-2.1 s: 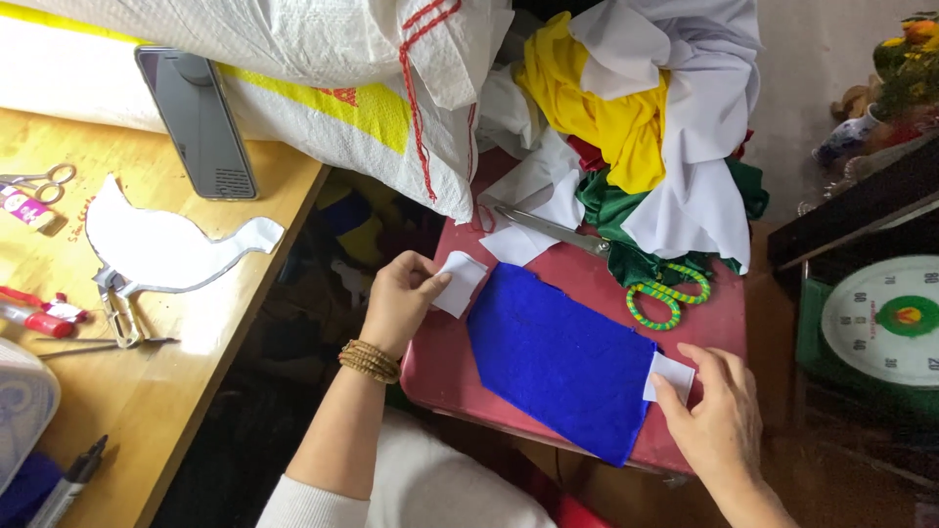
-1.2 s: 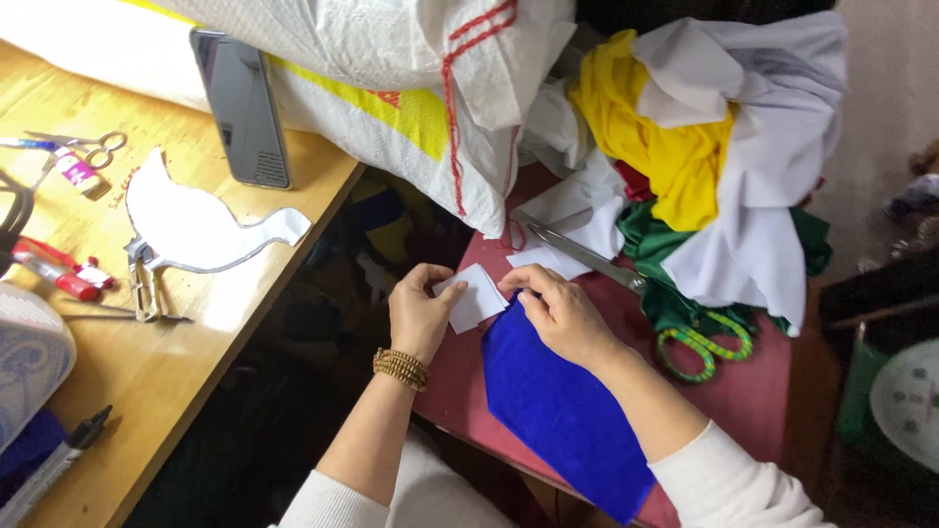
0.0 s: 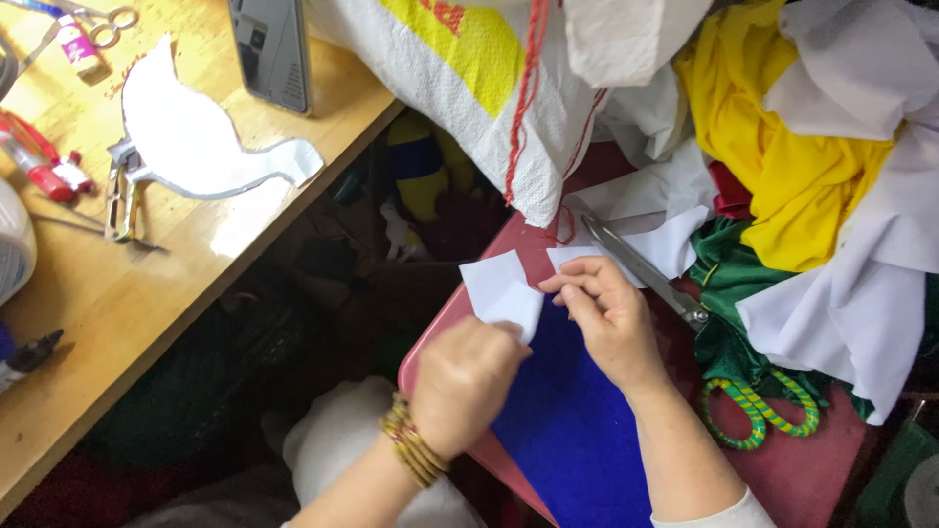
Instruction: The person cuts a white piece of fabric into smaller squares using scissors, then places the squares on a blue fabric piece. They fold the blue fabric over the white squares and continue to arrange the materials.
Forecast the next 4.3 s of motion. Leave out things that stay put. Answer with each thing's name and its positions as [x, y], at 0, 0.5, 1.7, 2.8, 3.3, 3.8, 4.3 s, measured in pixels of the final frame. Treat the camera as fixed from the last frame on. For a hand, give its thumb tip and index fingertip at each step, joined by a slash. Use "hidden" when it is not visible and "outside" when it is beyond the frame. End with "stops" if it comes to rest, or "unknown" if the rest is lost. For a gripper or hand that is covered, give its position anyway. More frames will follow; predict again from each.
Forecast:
white fabric square with pen marks: [511, 311] [529, 332] [528, 349] [504, 293] [504, 292] [523, 306] [535, 335]
left hand: [526, 346]/[514, 344] [537, 356]/[521, 381] [512, 347]/[485, 336] [487, 293]/[481, 292] [501, 293]/[495, 292] [510, 313]/[504, 312] [528, 361]/[515, 370]
right hand: [568, 290]/[563, 275] [585, 285]/[581, 273] [580, 287]/[574, 297] [580, 295]/[575, 297] [580, 294]/[575, 295] [589, 288]/[579, 287] [564, 303]/[573, 291]

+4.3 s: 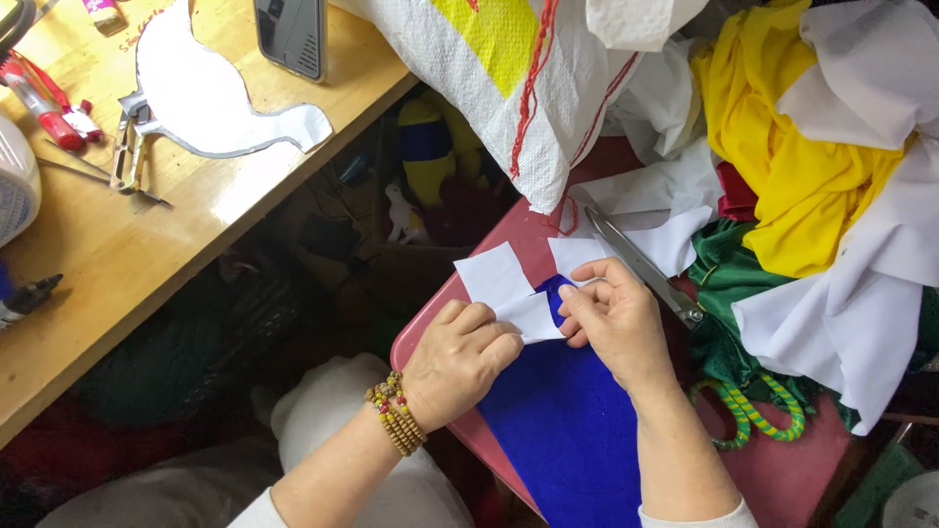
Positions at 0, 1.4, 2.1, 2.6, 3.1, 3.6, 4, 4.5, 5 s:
white fabric square with pen marks: [531, 318] [531, 322] [528, 329] [531, 341] [533, 345] [536, 339] stops
left hand: [522, 342]/[508, 352] [538, 346]/[533, 350] [545, 360]/[539, 356] [548, 381]/[527, 368] [512, 326]/[502, 335] [506, 323]/[491, 330] [506, 325]/[492, 322] [509, 321]/[497, 329] [511, 322]/[501, 325]
right hand: [563, 290]/[572, 280] [549, 308]/[568, 287] [568, 329]/[554, 293] [566, 332]/[545, 323] [557, 326]/[545, 325] [551, 307]/[552, 301] [549, 298]/[551, 296] [549, 302]/[550, 271] [550, 304]/[553, 300]

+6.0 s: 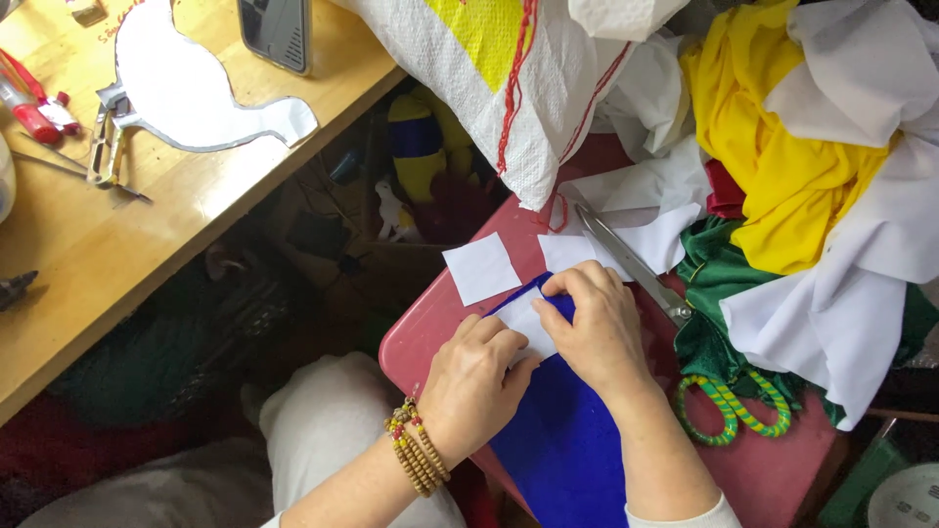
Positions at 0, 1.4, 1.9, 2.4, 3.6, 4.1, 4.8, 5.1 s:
blue fabric piece: [560, 433] [560, 433] [560, 433] [560, 433] [549, 428] [551, 427] [552, 412] [551, 406]
white fabric square with pen marks: [530, 324] [492, 268] [485, 259] [486, 272] stops
left hand: [536, 357]/[513, 367] [498, 251]/[502, 238] [478, 247]/[476, 222] [467, 261]/[466, 236] [504, 331]/[507, 326] [499, 333]/[497, 309] [462, 263]/[461, 252] [468, 259]/[461, 249]
right hand: [539, 302]/[548, 294] [540, 297]/[543, 274] [542, 298]/[550, 296] [550, 291]/[542, 276] [535, 322]/[526, 306] [547, 303]/[541, 293] [548, 315]/[543, 292] [546, 318]/[540, 298]

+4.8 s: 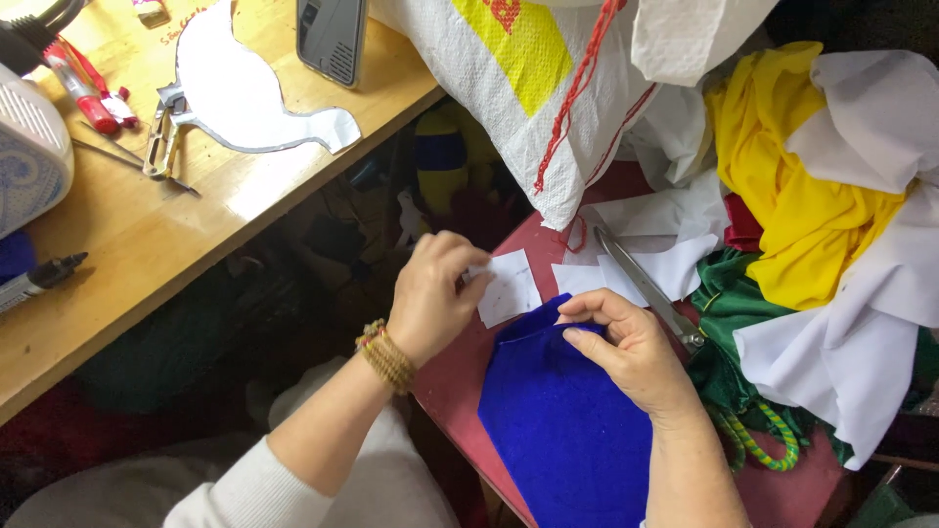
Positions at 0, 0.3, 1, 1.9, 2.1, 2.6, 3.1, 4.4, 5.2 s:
blue fabric piece: [568, 425] [566, 420] [565, 424] [564, 442] [564, 444] [565, 443] [573, 446] [578, 445] [587, 471]
white fabric square with pen marks: [508, 286] [506, 285] [509, 282] [532, 322] [535, 321] [536, 313] [541, 319] [538, 322] [569, 371]
left hand: [484, 275]/[485, 264] [490, 272]/[483, 261] [489, 262]/[501, 247] [515, 307]/[545, 308] [511, 303]/[541, 310] [525, 337]/[534, 323] [527, 354]/[526, 346] [542, 374]/[522, 354] [547, 397]/[543, 405]
right hand: [566, 332]/[562, 309] [564, 334]/[559, 315] [563, 334]/[556, 326] [567, 339]/[565, 301] [564, 338]/[557, 317] [568, 326]/[563, 314] [564, 344]/[561, 317] [567, 333]/[558, 332] [594, 393]/[588, 382]

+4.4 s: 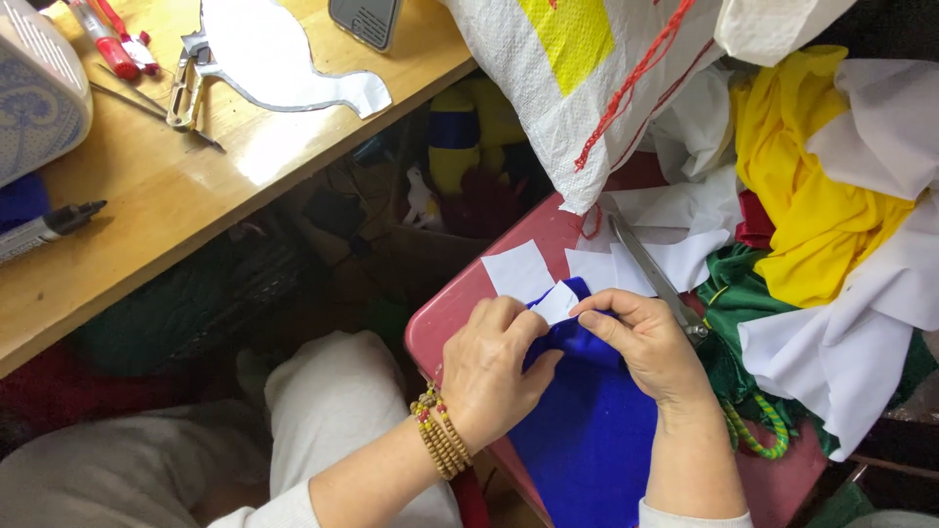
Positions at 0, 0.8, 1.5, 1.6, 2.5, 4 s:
blue fabric piece: [584, 425] [596, 454] outside outside outside [739, 426]
white fabric square with pen marks: [555, 304] [589, 351] outside outside outside outside
left hand: [556, 355]/[538, 334] [565, 375]/[562, 383] outside outside [482, 514]/[499, 510] [607, 300]/[629, 291]
right hand: [581, 317]/[572, 316] [611, 374]/[606, 364] outside outside outside outside

